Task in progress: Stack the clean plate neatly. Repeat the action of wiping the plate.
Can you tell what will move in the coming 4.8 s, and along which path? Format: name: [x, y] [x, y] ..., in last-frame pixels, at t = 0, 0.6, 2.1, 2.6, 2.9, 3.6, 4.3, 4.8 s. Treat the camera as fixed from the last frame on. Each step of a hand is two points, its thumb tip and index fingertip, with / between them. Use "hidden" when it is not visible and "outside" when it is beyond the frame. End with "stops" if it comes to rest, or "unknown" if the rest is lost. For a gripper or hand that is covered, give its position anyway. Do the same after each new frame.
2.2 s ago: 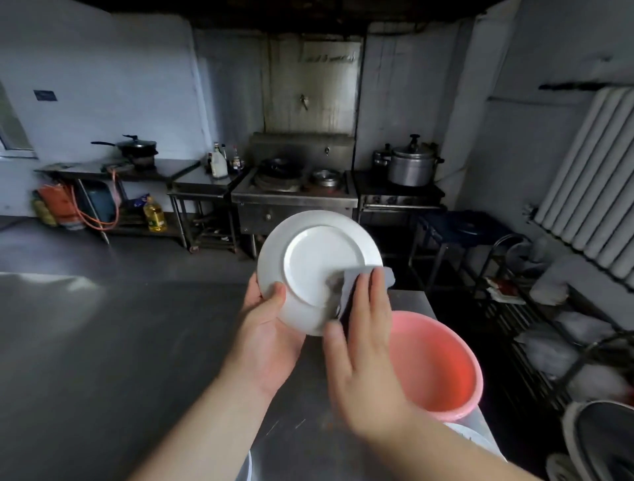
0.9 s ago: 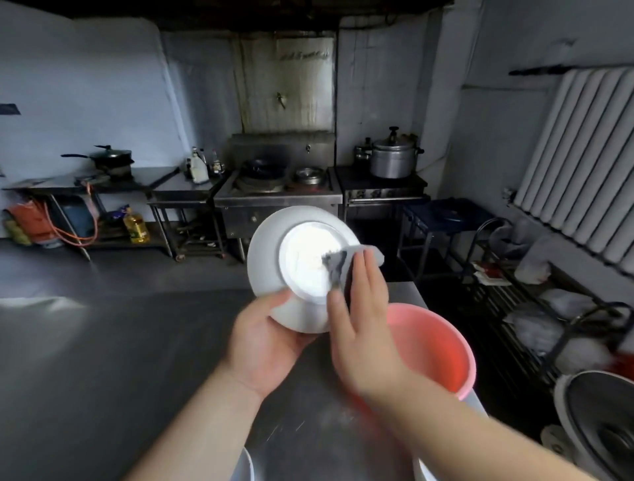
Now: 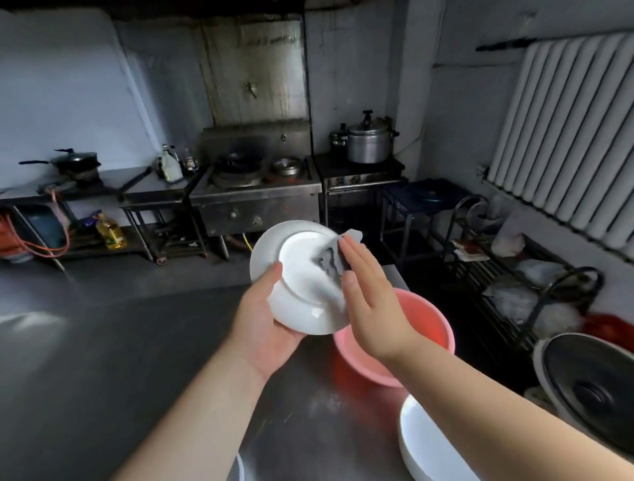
white plate with calligraphy: [302, 277] [372, 281] [455, 432] [454, 435] [438, 437] stops
white plate with calligraphy: [215, 480] [215, 480] [215, 480] [215, 480] [215, 480] outside [217, 480] outside
gray wiping cloth: [342, 253] [393, 300] [490, 420] [493, 410] [427, 397] [242, 457] [285, 470] outside
left hand: [282, 265]/[307, 258] [339, 274]/[378, 277] [414, 422]/[405, 407] [412, 431]/[396, 415] [366, 414]/[352, 404] outside outside outside
right hand: [346, 269]/[350, 239] [370, 358]/[368, 296] [488, 427]/[485, 416] [481, 407]/[503, 415] [414, 398]/[437, 403] [239, 460]/[246, 450] [285, 459]/[288, 464] outside

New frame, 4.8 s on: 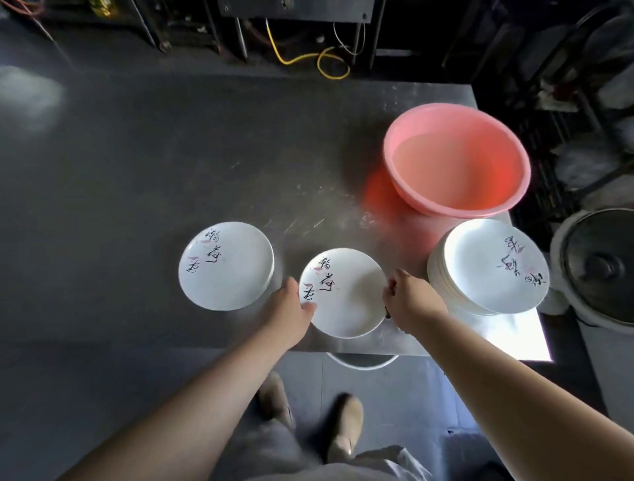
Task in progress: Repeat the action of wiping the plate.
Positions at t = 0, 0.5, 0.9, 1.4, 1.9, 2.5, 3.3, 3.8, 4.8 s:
gray wiping cloth: [388, 298] [344, 262] [359, 267] [357, 290] [362, 301] [369, 269] [361, 264] [379, 286] [365, 288]
left hand: [310, 302]/[295, 297] [313, 315]/[296, 273] [315, 315]/[298, 272] [317, 313]/[298, 272] [314, 314]/[299, 273] [314, 314]/[297, 271] [310, 313]/[294, 271] [318, 319]/[294, 276] [342, 327]/[324, 294]
right hand: [391, 284]/[395, 292] [350, 275]/[344, 255] [327, 288]/[329, 259] [322, 340]/[317, 293] [335, 358]/[324, 309] [340, 310]/[346, 265] [348, 297]/[351, 258] [345, 320]/[361, 278] [350, 322]/[357, 284]

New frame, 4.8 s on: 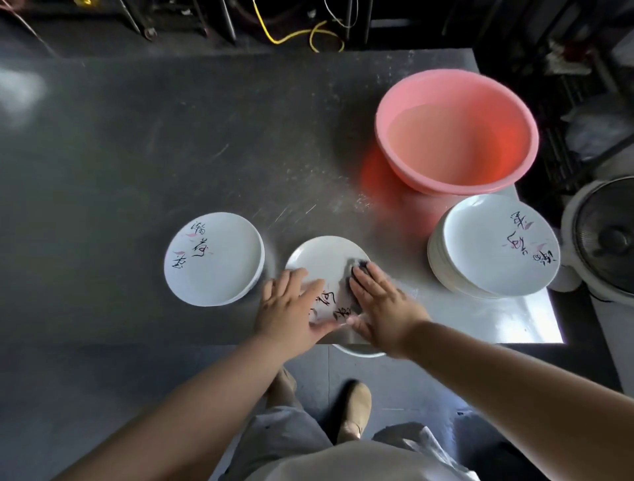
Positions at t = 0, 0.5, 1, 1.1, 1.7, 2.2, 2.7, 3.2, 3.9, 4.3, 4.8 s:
white plate with calligraphy: [330, 281] [330, 274] [339, 264] [338, 264] [338, 268] [336, 261] [335, 261] [337, 223] [403, 122] [436, 112] [385, 96]
gray wiping cloth: [361, 278] [363, 257] [369, 246] [369, 258] [373, 271] [374, 248] [394, 262] [389, 251] [432, 109] [497, 80] outside
left hand: [338, 319]/[319, 285] [333, 316]/[322, 284] [317, 303]/[316, 276] [315, 306]/[317, 280] [338, 313]/[329, 285] [328, 310]/[328, 285] [313, 268]/[292, 255] [276, 206]/[298, 240] [348, 112]/[360, 70] [374, 112]/[373, 57] [306, 99]/[308, 35]
right hand: [346, 314]/[354, 274] [344, 287]/[357, 252] [355, 273]/[362, 239] [350, 289]/[364, 258] [355, 307]/[365, 271] [358, 277]/[365, 249] [400, 260]/[392, 269] [409, 222]/[384, 227] [389, 206]/[405, 94] [453, 190]/[466, 61] [460, 84]/outside

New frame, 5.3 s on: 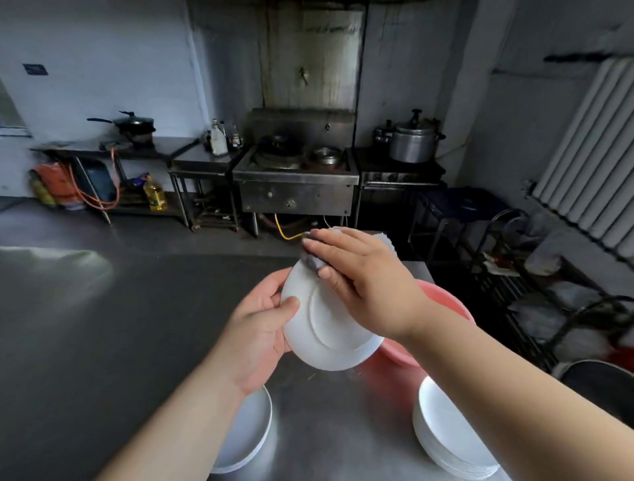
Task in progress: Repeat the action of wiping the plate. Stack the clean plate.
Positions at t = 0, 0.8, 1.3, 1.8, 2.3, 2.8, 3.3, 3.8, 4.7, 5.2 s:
white plate with calligraphy: [334, 309] [270, 275] [267, 275] [278, 248] [285, 264] [283, 259] [330, 274] [429, 328] [459, 400] [452, 421]
gray wiping cloth: [322, 254] [300, 242] [288, 244] [275, 267] [285, 272] [319, 242] [361, 268] [490, 353] [534, 408] [512, 408]
left hand: [298, 302]/[305, 272] [224, 281]/[235, 252] [222, 263]/[249, 256] [247, 259]/[281, 264] [248, 260]/[274, 256] [253, 252]/[283, 245] [307, 266]/[340, 272] [404, 304]/[427, 307] [438, 375]/[444, 381] [430, 397]/[409, 406]
right hand: [325, 263]/[315, 238] [305, 256]/[309, 227] [303, 261]/[297, 232] [253, 291]/[292, 258] [255, 298]/[302, 258] [324, 252]/[329, 231] [347, 282]/[371, 259] [491, 314]/[479, 335] [519, 391]/[523, 394] [505, 407]/[510, 409]

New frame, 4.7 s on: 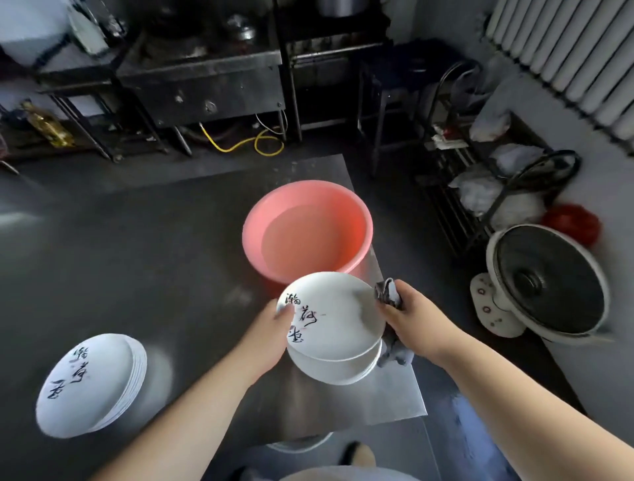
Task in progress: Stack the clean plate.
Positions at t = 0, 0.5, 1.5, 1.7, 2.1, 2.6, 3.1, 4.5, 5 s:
white plate with calligraphy: [331, 315] [333, 333] [352, 322] stops
white plate with calligraphy: [85, 386] [85, 386] [85, 386] [85, 386] [88, 384] [99, 374] [197, 377] [209, 376] [210, 375]
gray wiping cloth: [391, 317] [379, 317] [195, 322] [152, 343] [137, 360] [160, 367] [251, 382] [224, 358] [224, 374]
left hand: [291, 302]/[302, 305] [298, 320]/[280, 331] [102, 363]/[96, 371] [45, 390]/[42, 389] [44, 400]/[37, 415] [56, 393]/[35, 415] [159, 390]/[151, 400] [190, 407]/[175, 367] [190, 407]/[176, 367]
right hand: [379, 302]/[383, 304] [369, 318]/[379, 317] [184, 322]/[205, 321] [138, 343]/[163, 339] [133, 359]/[145, 355] [151, 351]/[156, 353] [243, 363]/[249, 364] [185, 401]/[198, 354] [186, 433]/[195, 375]

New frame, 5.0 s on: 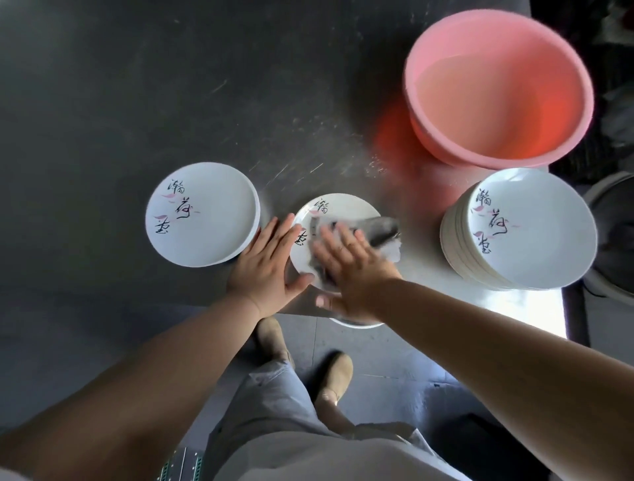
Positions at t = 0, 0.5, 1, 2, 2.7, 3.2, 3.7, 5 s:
white plate with calligraphy: [338, 243] [339, 246] [336, 243] [337, 245] [329, 231] [327, 231] [332, 234] [333, 238]
gray wiping cloth: [359, 246] [366, 255] [378, 240] [386, 273] [371, 231] [376, 246] [375, 261] [366, 270]
left hand: [307, 269]/[292, 223] [307, 271]/[294, 224] [309, 272]/[292, 227] [310, 276]/[292, 233] [308, 270]/[309, 256] [315, 279]/[314, 265] [313, 279]/[319, 249] [328, 288]/[326, 269]
right hand: [314, 294]/[317, 238] [329, 318]/[325, 260] [333, 281]/[347, 230] [340, 313]/[363, 267] [347, 259]/[360, 219] [329, 278]/[353, 235] [332, 289]/[356, 251] [328, 320]/[344, 266]

